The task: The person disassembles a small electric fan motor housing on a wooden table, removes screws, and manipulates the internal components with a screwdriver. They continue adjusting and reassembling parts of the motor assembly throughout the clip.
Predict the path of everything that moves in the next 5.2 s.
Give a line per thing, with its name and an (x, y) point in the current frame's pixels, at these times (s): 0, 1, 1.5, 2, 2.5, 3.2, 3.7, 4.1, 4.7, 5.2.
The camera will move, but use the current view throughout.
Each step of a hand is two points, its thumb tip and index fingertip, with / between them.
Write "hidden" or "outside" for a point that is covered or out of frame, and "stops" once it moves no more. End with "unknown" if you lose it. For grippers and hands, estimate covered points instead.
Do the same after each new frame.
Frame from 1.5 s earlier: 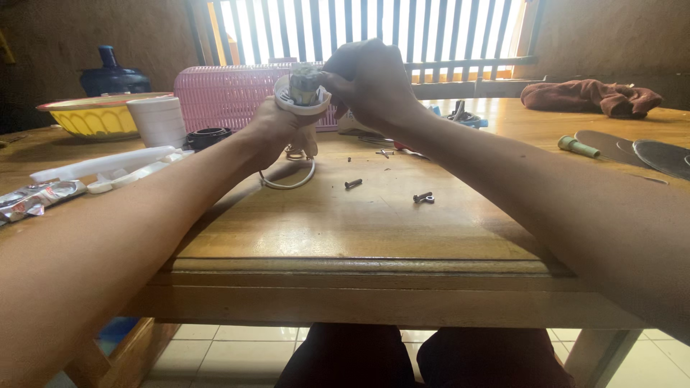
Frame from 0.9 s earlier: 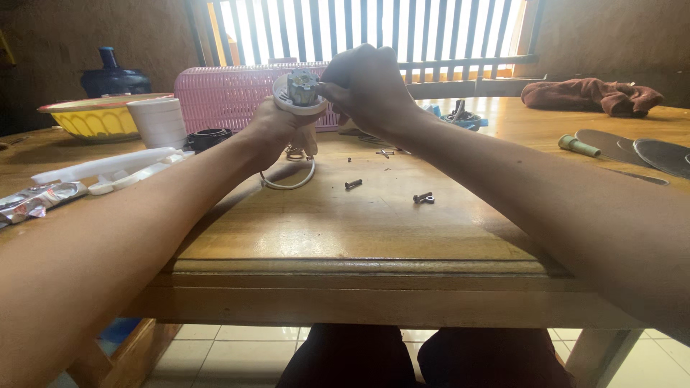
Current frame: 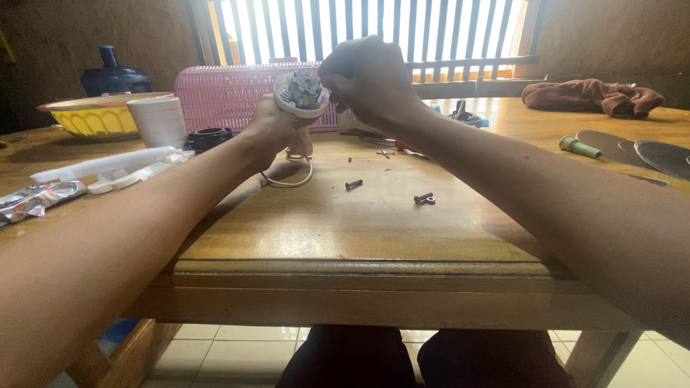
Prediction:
left hand: (314, 132)/(316, 118) (317, 107)/(317, 113) (320, 107)/(315, 119) (315, 108)/(315, 116) (316, 106)/(321, 115) (311, 107)/(317, 111) (314, 107)/(320, 111) (313, 106)/(317, 110) (320, 119)/(323, 112) (321, 108)/(326, 114)
right hand: (323, 73)/(322, 78) (320, 82)/(321, 85) (319, 84)/(320, 87) (319, 88)/(319, 87) (336, 72)/(342, 72) (325, 83)/(327, 91) (320, 90)/(330, 99) (322, 89)/(335, 98) (336, 81)/(343, 82) (343, 81)/(348, 85)

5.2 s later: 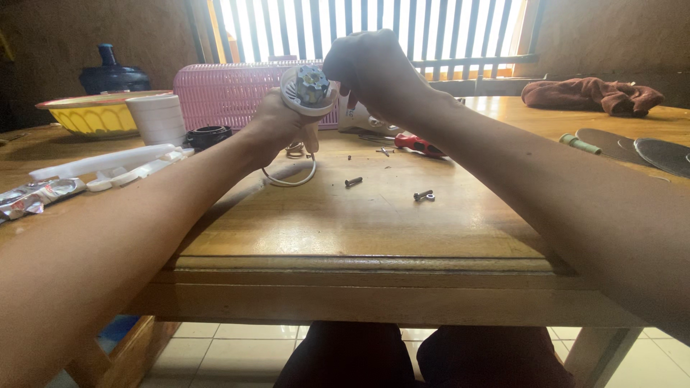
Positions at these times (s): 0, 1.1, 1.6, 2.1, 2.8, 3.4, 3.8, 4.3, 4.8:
white fan motor assembly with cord: (308, 96) (309, 97) (309, 100) (311, 106) (309, 118) (307, 131) (308, 134) (316, 126) (312, 130)
metal motor end bracket: (313, 81) (315, 85) (317, 92) (319, 100) (325, 110) (323, 124) (325, 143) (330, 137) (324, 140)
left hand: (320, 105)/(325, 112) (320, 104)/(328, 111) (322, 107)/(315, 116) (322, 118)/(319, 110) (326, 111)/(325, 124) (311, 102)/(323, 84) (295, 83)/(295, 84) (330, 144)/(300, 156) (315, 133)/(299, 152)
right hand: (342, 77)/(347, 82) (335, 65)/(334, 74) (335, 76)/(334, 78) (350, 98)/(337, 95) (348, 105)/(338, 100) (342, 110)/(334, 107) (347, 108)/(348, 114) (348, 141)/(349, 140) (341, 139)/(335, 132)

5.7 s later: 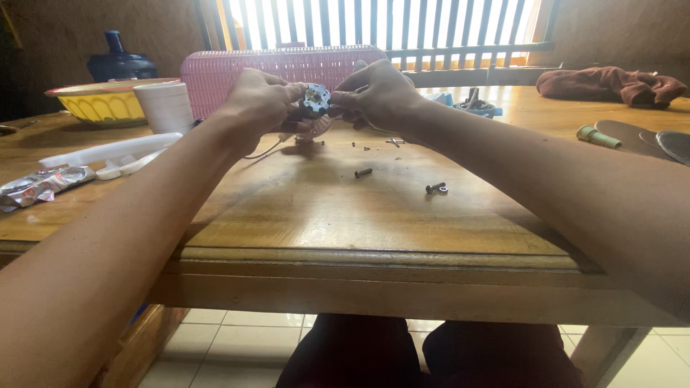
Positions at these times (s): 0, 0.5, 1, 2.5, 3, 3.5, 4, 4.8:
metal motor end bracket: (316, 99) (316, 100) (316, 103) (312, 101) (313, 99) (318, 90) (322, 93) (318, 82)
right hand: (331, 96)/(332, 101) (331, 99)/(334, 99) (329, 101)/(335, 103) (323, 96)/(329, 98) (330, 92)/(330, 97) (305, 110)/(333, 82) (309, 109)/(334, 88) (309, 100)/(335, 79)

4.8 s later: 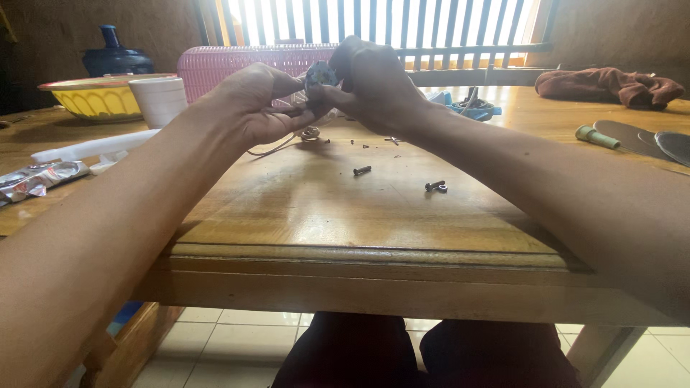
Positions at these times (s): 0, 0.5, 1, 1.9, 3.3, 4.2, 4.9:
metal motor end bracket: (320, 78) (342, 57) (348, 62) (342, 58) (320, 77) (318, 84) (317, 86)
right hand: (311, 95)/(338, 75) (332, 74)/(358, 58) (338, 75)/(362, 61) (338, 60)/(339, 53) (309, 92)/(335, 72) (312, 100)/(326, 80) (318, 97)/(323, 82)

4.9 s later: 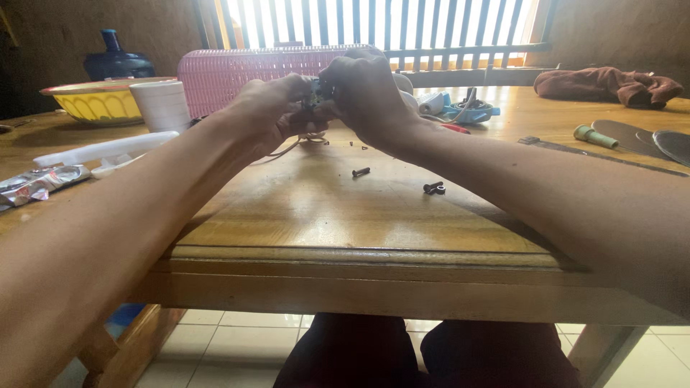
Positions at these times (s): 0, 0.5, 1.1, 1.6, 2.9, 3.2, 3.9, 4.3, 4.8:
metal motor end bracket: (316, 92) (314, 95) (311, 104) (314, 110) (321, 111) stops
left hand: (309, 86)/(315, 97) (311, 81)/(319, 107) (305, 94)/(310, 107) (307, 98)/(308, 113) (318, 100)/(322, 115) (324, 104)/(319, 117) (318, 102)/(320, 116) (318, 103)/(319, 115) (318, 101)/(315, 113)
right hand: (316, 102)/(322, 88) (314, 108)/(321, 89) (377, 123)/(357, 125) (371, 148)/(366, 146) (331, 102)/(349, 104) (323, 99)/(340, 101) (330, 102)/(333, 103) stops

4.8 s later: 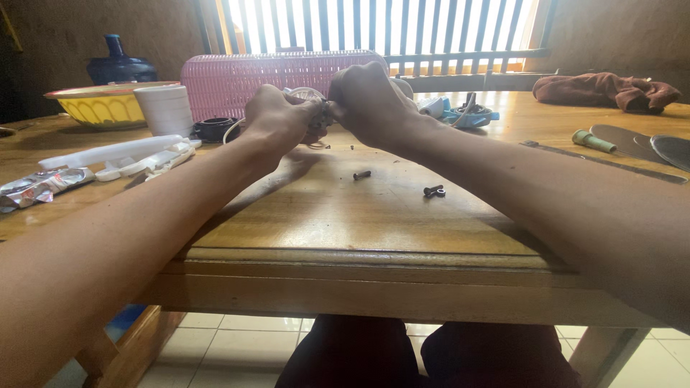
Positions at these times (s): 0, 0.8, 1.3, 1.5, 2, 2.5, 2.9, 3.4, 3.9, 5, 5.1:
white fan motor assembly with cord: (313, 111) (312, 111) (311, 111) (311, 111) (311, 110) (308, 112) (294, 104) (306, 108) stops
metal motor end bracket: (323, 113) (324, 113) (322, 113) (322, 113) (322, 113) (320, 113) (305, 105) (317, 109) stops
long thin screw: (393, 147) (393, 147) (393, 147) (393, 147) (393, 147) (393, 147) (393, 147) (393, 146) (347, 82) (330, 100) (328, 99)
left hand: (319, 104)/(316, 116) (315, 105)/(315, 116) (317, 105)/(316, 116) (316, 106)/(316, 115) (321, 105)/(316, 115) (311, 107)/(307, 115) (297, 95)/(290, 105) (308, 102)/(305, 113) stops
right hand: (326, 103)/(334, 106) (329, 101)/(339, 107) (324, 104)/(332, 106) (328, 106)/(338, 106) (326, 104)/(335, 107) (359, 148)/(360, 145) (386, 119)/(384, 115) (389, 148)/(396, 138) (350, 84)/(350, 87) (330, 92)/(333, 94) (330, 93)/(334, 96)

